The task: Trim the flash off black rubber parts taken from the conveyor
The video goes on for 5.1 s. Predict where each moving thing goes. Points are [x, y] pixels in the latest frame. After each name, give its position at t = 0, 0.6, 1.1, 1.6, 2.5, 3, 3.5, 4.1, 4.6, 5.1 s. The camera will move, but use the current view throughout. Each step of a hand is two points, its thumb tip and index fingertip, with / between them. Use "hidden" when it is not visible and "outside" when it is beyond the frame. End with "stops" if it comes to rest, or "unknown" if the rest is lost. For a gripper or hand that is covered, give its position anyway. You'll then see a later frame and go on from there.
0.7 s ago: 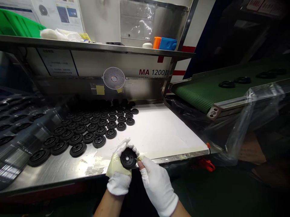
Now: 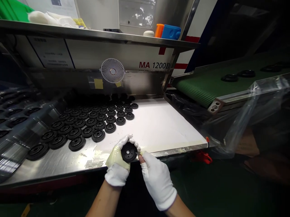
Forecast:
black round rubber part: [129, 152] [129, 149] [130, 152] [132, 152] [134, 155] [134, 157] [134, 155] [135, 151] [148, 151] [149, 155]
slim metal utility knife: [139, 154] [133, 159] [134, 161] [137, 160] [143, 159] [140, 162] [139, 165] [154, 165] [167, 165] [166, 163]
left hand: [129, 138]/[130, 136] [126, 139]/[127, 134] [126, 139]/[126, 136] [131, 140]/[131, 136] [132, 143]/[134, 136] [132, 145]/[136, 138] [131, 144]/[133, 136] [128, 141]/[132, 135] [142, 143]/[143, 134] [141, 140]/[145, 145]
right hand: [142, 157]/[140, 161] [137, 160]/[138, 168] [139, 162]/[138, 169] [141, 162]/[141, 169] [146, 163]/[145, 169] [144, 164]/[143, 171] [142, 167]/[141, 173] [153, 165]/[149, 172] [168, 166]/[163, 170] [172, 161]/[166, 151]

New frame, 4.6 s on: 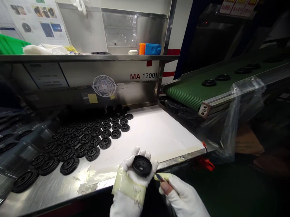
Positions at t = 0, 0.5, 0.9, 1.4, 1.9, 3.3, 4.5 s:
black round rubber part: [142, 166] [144, 170] [144, 174] [144, 176] [139, 180] [134, 179] [120, 191]
slim metal utility knife: [162, 180] [159, 178] [155, 178] [155, 180] [169, 169] hidden [155, 192]
left hand: [135, 157]/[136, 148] [134, 155]/[139, 159] [137, 157]/[141, 163] [138, 158]/[142, 162] [132, 163]/[140, 154] [126, 168]/[131, 157] [116, 181]/[115, 166]
right hand: [162, 182]/[159, 186] [165, 176]/[158, 164] [160, 178]/[151, 166] [161, 178]/[150, 166] [173, 174]/[166, 165] unknown

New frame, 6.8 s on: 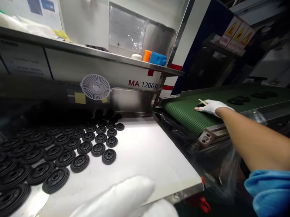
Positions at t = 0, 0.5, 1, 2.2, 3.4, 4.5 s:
black round rubber part: hidden [238, 111] hidden outside outside outside
slim metal utility knife: hidden [250, 96] outside [103, 209] outside outside

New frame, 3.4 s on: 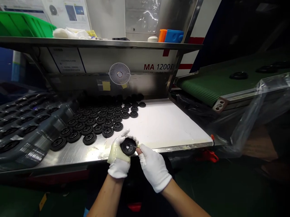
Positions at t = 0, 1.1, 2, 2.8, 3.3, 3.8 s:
slim metal utility knife: [137, 148] [137, 150] [136, 151] [138, 152] [138, 154] [141, 152]
left hand: [126, 137]/[126, 131] [127, 136]/[129, 131] [126, 137]/[124, 133] [127, 138]/[130, 132] [129, 139]/[132, 133] [128, 135]/[127, 132]
right hand: [139, 150]/[139, 154] [139, 152]/[138, 155] [138, 153]/[137, 159] [139, 154]/[139, 159] [140, 156]/[140, 161] [143, 153]/[144, 165]

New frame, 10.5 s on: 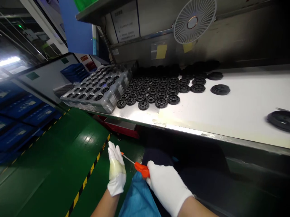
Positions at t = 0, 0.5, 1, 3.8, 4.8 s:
red air blow gun: [141, 169] [142, 170] [173, 182] hidden hidden
right hand: [151, 174]/[151, 174] [153, 175]/[152, 174] [183, 191]/[182, 190] [251, 138]/[271, 153] unknown

